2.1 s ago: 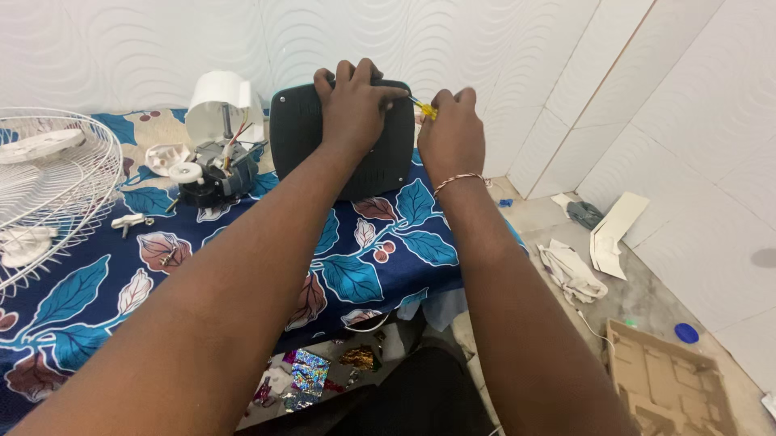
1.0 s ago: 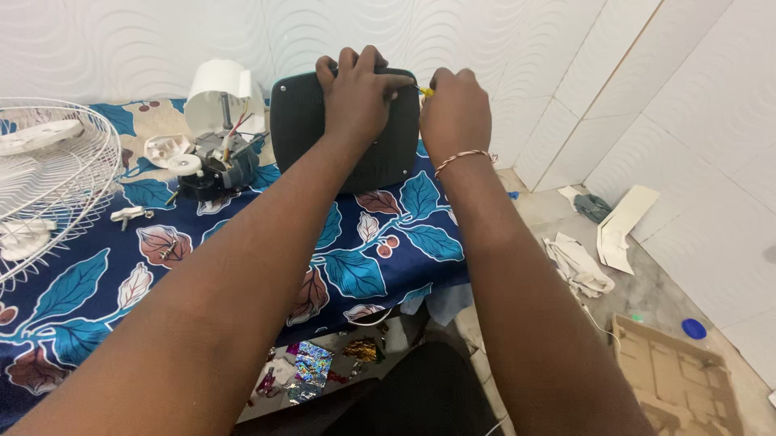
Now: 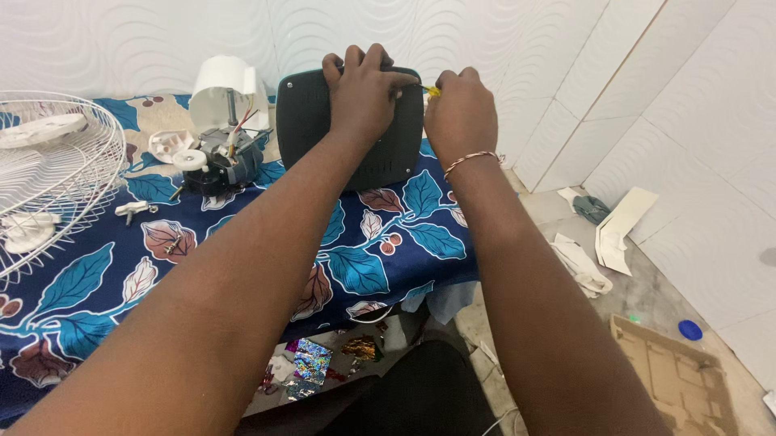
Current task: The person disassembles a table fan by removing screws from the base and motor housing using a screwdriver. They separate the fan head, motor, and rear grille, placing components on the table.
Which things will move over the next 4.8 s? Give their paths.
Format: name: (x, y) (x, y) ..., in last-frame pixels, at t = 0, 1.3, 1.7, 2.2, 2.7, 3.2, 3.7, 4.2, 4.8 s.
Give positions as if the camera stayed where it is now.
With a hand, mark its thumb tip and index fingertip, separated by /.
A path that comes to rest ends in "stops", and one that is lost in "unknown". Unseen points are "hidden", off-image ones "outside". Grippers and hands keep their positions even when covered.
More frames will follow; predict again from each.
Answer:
yellow-handled screwdriver: (433, 91) (426, 91) (423, 94) (417, 91) (420, 93) (420, 100) (396, 157) (340, 185) (318, 198)
left hand: (392, 85)/(411, 84) (390, 87)/(409, 84) (392, 93)/(411, 86) (388, 89)/(407, 83) (390, 92)/(409, 84) (390, 93)/(405, 86) (379, 109)/(402, 99) (312, 130)/(330, 105) (146, 243)/(156, 219)
right hand: (438, 98)/(440, 90) (427, 83)/(441, 105) (429, 95)/(437, 88) (419, 92)/(433, 96) (421, 97)/(432, 90) (417, 102)/(431, 112) (387, 154)/(400, 160) (330, 190)/(341, 179) (322, 210)/(325, 194)

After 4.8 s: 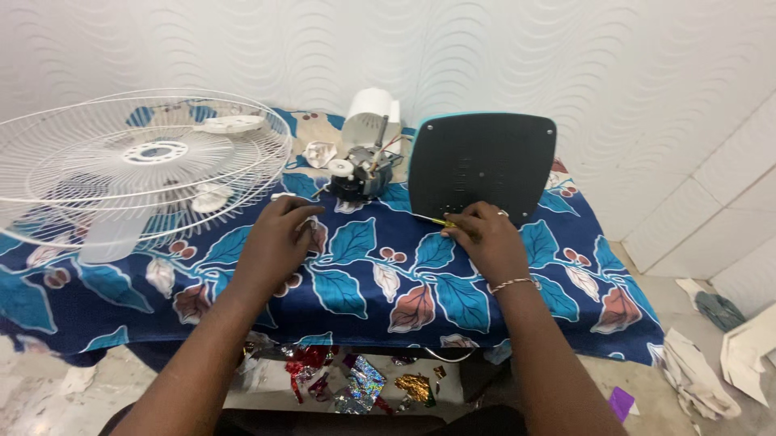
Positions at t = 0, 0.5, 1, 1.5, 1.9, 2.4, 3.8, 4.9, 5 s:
yellow-handled screwdriver: (444, 223) (442, 231) (434, 233) (436, 234) (436, 235) (437, 235) hidden (420, 224) (424, 228)
small metal screw: hidden hidden hidden hidden hidden hidden (411, 204) (418, 205) (432, 201)
left hand: (310, 224)/(322, 208) (288, 216)/(290, 209) (288, 222)/(289, 195) (301, 233)/(306, 208) (300, 224)/(304, 201) (299, 208)/(297, 199) (411, 206)/(405, 194) (407, 205)/(412, 198) (401, 204)/(407, 195)
right hand: (445, 233)/(450, 220) (440, 238)/(448, 223) (443, 226)/(454, 229) (448, 222)/(457, 227) (448, 223)/(457, 228) (449, 224)/(458, 231) (412, 208)/(412, 204) (420, 204)/(422, 200) (430, 201)/(431, 199)

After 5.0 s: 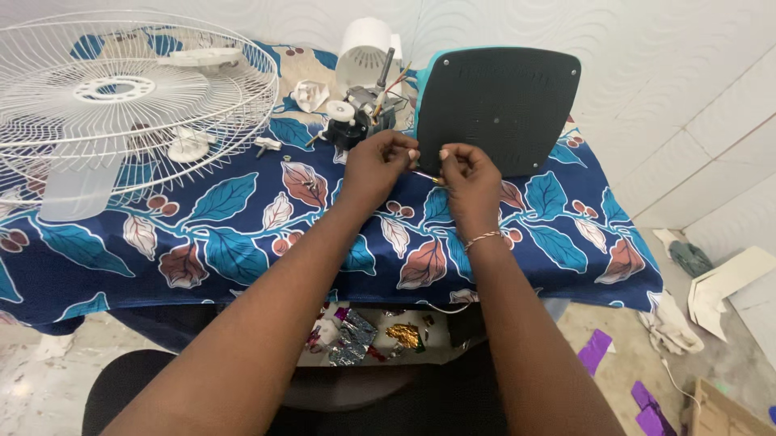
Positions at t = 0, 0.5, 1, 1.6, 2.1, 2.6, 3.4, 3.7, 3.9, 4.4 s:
left hand: (408, 154)/(414, 145) (424, 170)/(412, 131) (424, 160)/(417, 130) (422, 156)/(415, 131) (422, 154)/(416, 130) (423, 155)/(415, 130) (421, 156)/(416, 133) (424, 151)/(418, 135) stops

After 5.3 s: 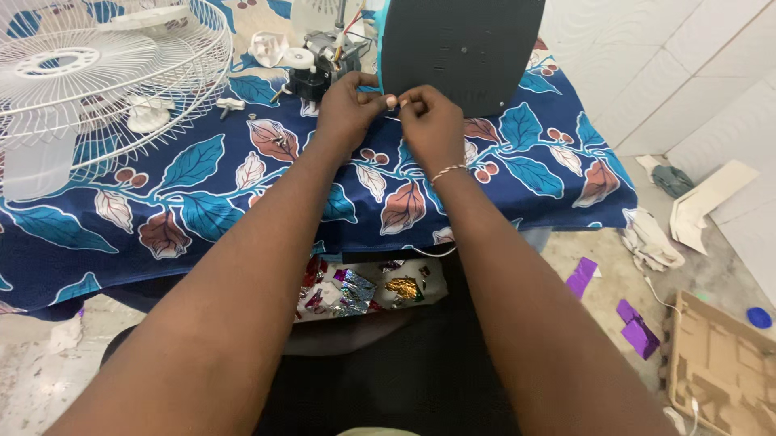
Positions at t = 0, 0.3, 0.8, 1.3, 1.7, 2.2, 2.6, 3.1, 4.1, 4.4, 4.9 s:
yellow-handled screwdriver: (396, 120) (397, 125) (443, 131) (449, 126) (428, 122) (423, 125) (416, 127) (410, 127) (407, 118) stops
right hand: (403, 103)/(402, 104) (406, 108)/(410, 105) (460, 142)/(459, 125) (454, 130)/(454, 121) (432, 126)/(431, 117) (426, 130)/(430, 120) (417, 137)/(425, 121) (409, 131)/(416, 130) (406, 120)/(426, 115) (411, 115)/(426, 130) (415, 110)/(428, 128)

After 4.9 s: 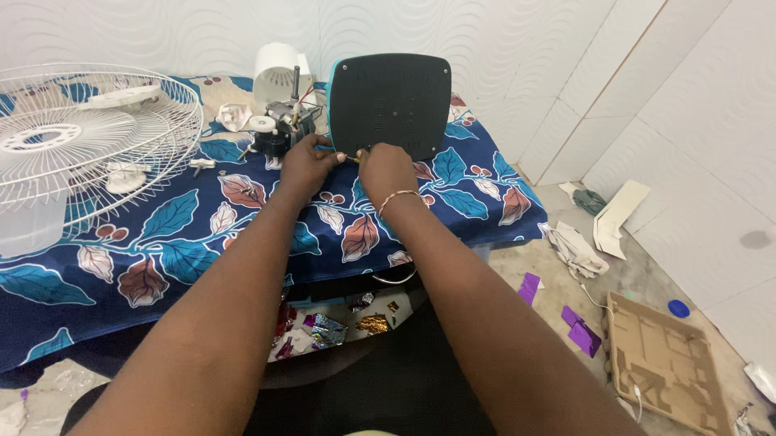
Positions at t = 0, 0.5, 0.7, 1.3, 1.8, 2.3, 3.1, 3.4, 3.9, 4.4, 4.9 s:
right hand: (362, 153)/(374, 167) (355, 160)/(370, 168) (350, 173)/(375, 163) (351, 154)/(365, 159) (349, 163)/(352, 160) (345, 165)/(362, 166) (345, 187)/(350, 175) (342, 194)/(349, 177) (349, 172)/(351, 184) (349, 180)/(361, 168) (347, 172)/(356, 177)

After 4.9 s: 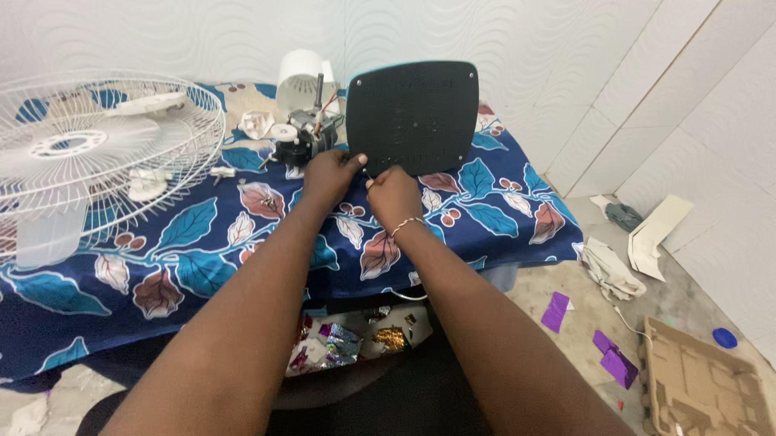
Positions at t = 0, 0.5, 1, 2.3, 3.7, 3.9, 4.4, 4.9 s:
teal fan base with black bottom plate: (412, 119) (414, 118) (414, 119) (426, 123) (426, 123) (437, 120) (462, 122) (472, 124)
yellow-handled screwdriver: (370, 177) (370, 179) (370, 176) (315, 173) (344, 166) hidden hidden hidden
left hand: (365, 155)/(351, 158) (359, 149)/(352, 163) (359, 150)/(352, 155) (302, 156)/(301, 158) (304, 159)/(279, 131) (318, 160)/(284, 117) (307, 155)/(276, 123) (309, 155)/(276, 122)
right hand: (369, 182)/(377, 186) (372, 182)/(380, 190) (367, 178)/(377, 179) (306, 176)/(308, 154) (335, 165)/(343, 152) (344, 164)/(366, 139) (395, 160)/(415, 147) (376, 150)/(386, 148)

